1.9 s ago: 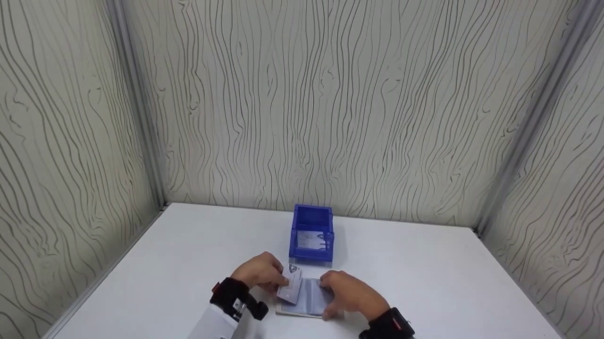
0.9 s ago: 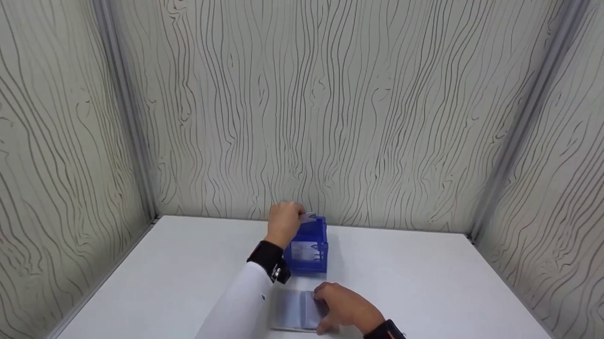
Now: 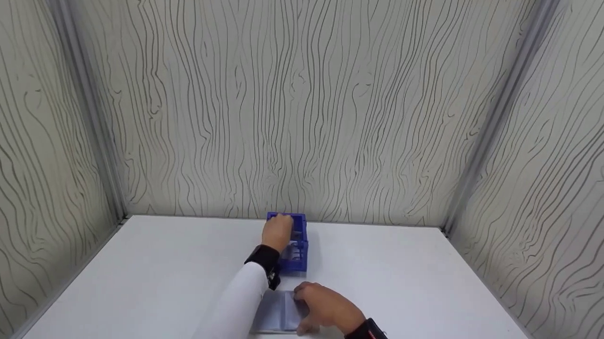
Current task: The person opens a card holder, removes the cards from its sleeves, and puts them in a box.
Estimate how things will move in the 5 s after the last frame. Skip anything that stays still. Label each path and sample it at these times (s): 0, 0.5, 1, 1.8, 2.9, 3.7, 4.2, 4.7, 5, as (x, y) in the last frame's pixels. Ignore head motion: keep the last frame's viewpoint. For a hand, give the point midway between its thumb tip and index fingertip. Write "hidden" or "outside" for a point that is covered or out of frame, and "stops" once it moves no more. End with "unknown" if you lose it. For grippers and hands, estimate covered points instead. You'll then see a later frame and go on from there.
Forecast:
left hand: (297, 235) (295, 237) (294, 236) (285, 262) (279, 318) (279, 318) (279, 319) (272, 319) (270, 320)
right hand: (305, 325) (303, 326) (303, 325) (305, 328) (309, 322) (311, 327) (308, 314) (309, 296) (306, 299)

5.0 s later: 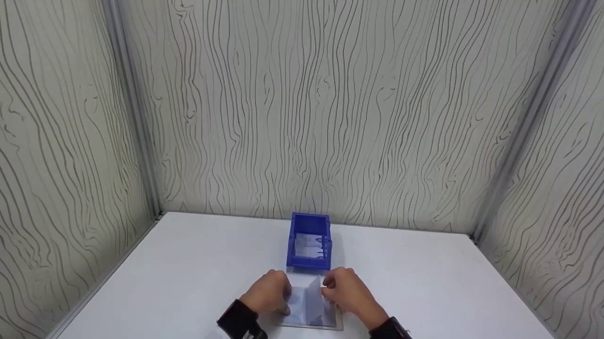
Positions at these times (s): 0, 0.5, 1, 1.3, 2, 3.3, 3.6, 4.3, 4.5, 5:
card holder with clear sleeves: (308, 306) (301, 306) (297, 307) (297, 308) (308, 307) (307, 312) (307, 314) (307, 318) stops
left hand: (295, 314) (291, 306) (291, 295) (298, 296) (303, 319) (309, 312) stops
right hand: (329, 297) (314, 309) (310, 323) (310, 323) (324, 320) (329, 322) (328, 320) (326, 318) (329, 318) (329, 312)

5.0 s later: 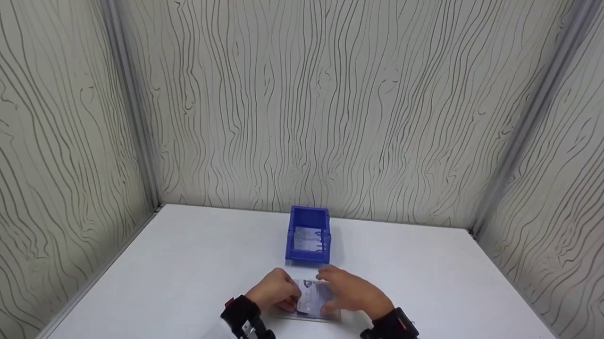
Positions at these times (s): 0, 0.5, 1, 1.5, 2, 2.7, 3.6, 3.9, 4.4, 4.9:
white card with triangular logo: (309, 297) (308, 297) (309, 297) (309, 297) (305, 296) (302, 295) (295, 289) (294, 289) (287, 267) (305, 226)
left hand: (307, 304) (306, 303) (308, 303) (308, 303) (306, 303) (305, 301) (298, 293) (297, 291) (294, 275) (305, 235)

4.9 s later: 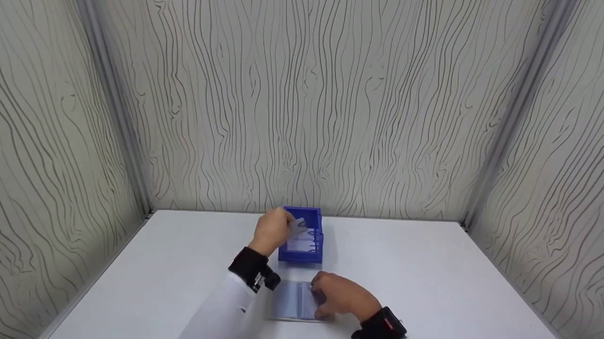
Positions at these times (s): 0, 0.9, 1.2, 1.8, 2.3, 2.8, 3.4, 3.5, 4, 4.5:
white card with triangular logo: (295, 228) (312, 235) (310, 238) (311, 242) (300, 246) stops
left hand: (297, 236) (312, 238) (310, 243) (311, 245) (303, 243) unknown

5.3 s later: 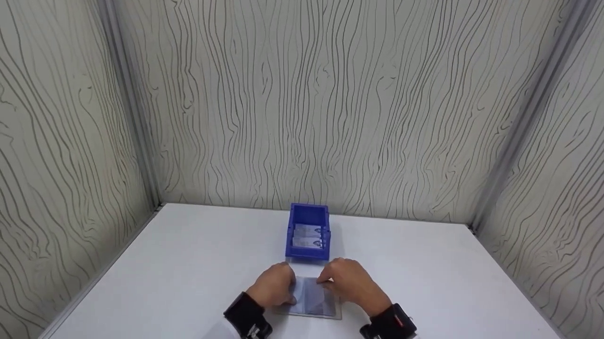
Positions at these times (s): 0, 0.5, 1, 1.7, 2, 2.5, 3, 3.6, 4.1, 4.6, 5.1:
card holder with clear sleeves: (306, 298) (306, 296) (306, 297) (291, 296) (292, 298) (306, 296) (307, 296) (307, 297) (306, 300) (304, 305) (302, 307)
left hand: (300, 302) (298, 297) (293, 299) (292, 300) (293, 303) (293, 304) (308, 295) (313, 297) stops
right hand: (326, 292) (333, 284) (331, 292) (302, 308) (303, 309) (329, 306) (330, 309) (331, 311) (327, 309) stops

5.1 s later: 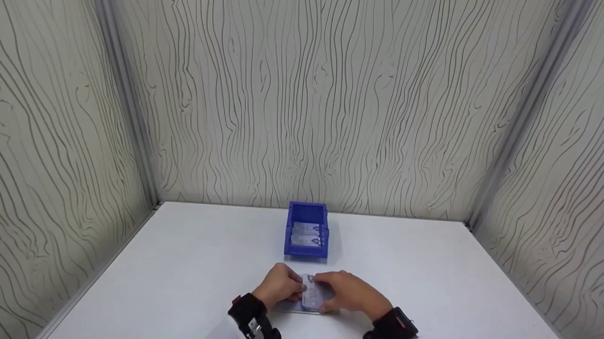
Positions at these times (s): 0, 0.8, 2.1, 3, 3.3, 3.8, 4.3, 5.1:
card holder with clear sleeves: (301, 305) (305, 307) (304, 306) (310, 295) (307, 294) stops
white card with triangular logo: (311, 292) (309, 291) (309, 291) (299, 290) (294, 289) (290, 283) (284, 250) (317, 222)
left hand: (312, 295) (310, 295) (310, 296) (303, 293) (298, 292) (294, 286) (292, 252) (317, 224)

